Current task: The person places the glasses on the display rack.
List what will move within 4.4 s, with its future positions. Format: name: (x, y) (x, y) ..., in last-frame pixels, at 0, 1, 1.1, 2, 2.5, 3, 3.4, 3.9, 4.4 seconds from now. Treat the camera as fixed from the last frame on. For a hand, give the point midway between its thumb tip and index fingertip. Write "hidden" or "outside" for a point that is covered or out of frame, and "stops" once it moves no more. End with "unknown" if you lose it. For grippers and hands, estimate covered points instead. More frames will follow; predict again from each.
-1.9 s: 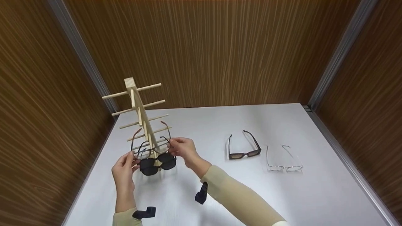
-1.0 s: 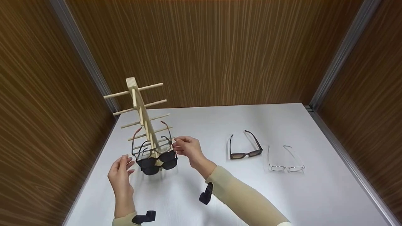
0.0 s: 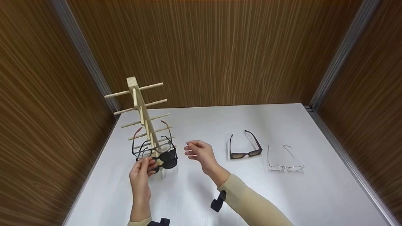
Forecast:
left hand: (153, 156) (183, 159) (186, 160) (204, 163) (211, 166) (216, 165) (220, 163) (226, 158) (229, 155)
right hand: (191, 143) (208, 147) (210, 148) (225, 156) (236, 158) (251, 158) (256, 157) (260, 154) (263, 152)

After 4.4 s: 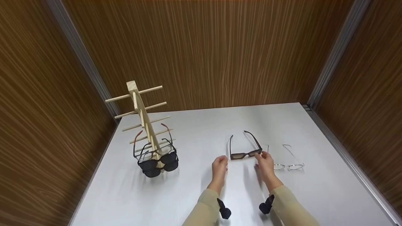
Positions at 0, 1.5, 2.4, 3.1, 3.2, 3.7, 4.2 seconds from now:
brown rectangular sunglasses: (246, 154) (245, 155) (238, 157) (235, 155) (234, 155) (232, 155) (229, 154)
left hand: (229, 156) (234, 153) (227, 153) (222, 151) (222, 151) (218, 151) (215, 149)
right hand: (262, 152) (261, 148) (257, 151) (255, 150) (255, 150) (253, 150) (250, 149)

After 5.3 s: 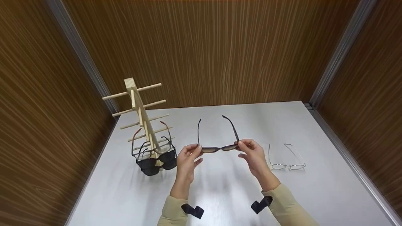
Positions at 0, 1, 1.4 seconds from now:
brown rectangular sunglasses: (220, 148) (208, 147) (200, 146)
left hand: (203, 144) (189, 146) (181, 146)
right hand: (242, 141) (230, 138) (222, 136)

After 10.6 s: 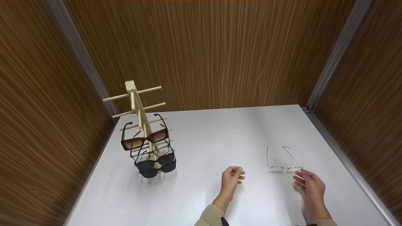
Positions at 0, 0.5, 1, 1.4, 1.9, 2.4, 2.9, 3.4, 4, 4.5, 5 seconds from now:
silver wire-frame eyeglasses: (285, 168) (285, 168) (285, 168) (285, 168) (285, 168) (284, 168) (282, 169) (277, 169) (270, 167) (262, 164) (256, 164)
left hand: (245, 167) (256, 166) (267, 166) (270, 165) (272, 164) (272, 164) (270, 164) (264, 164) (258, 162) (250, 158) (244, 157)
right hand: (304, 168) (315, 167) (313, 166) (308, 166) (303, 165) (302, 166) (300, 168) (295, 166) (288, 163) (282, 162) (274, 161)

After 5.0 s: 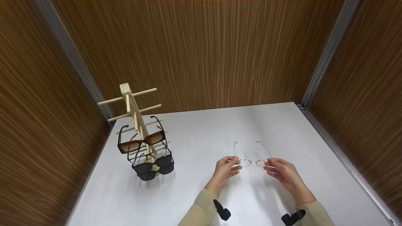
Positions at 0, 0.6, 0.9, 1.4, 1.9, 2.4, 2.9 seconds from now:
silver wire-frame eyeglasses: (253, 162) (243, 162) (237, 162) (230, 160) (221, 153) (212, 148) (202, 143)
left hand: (241, 156) (230, 158) (224, 157) (216, 156) (206, 151) (196, 147) (185, 143)
right hand: (272, 159) (261, 158) (256, 157) (249, 154) (241, 147) (232, 141) (223, 135)

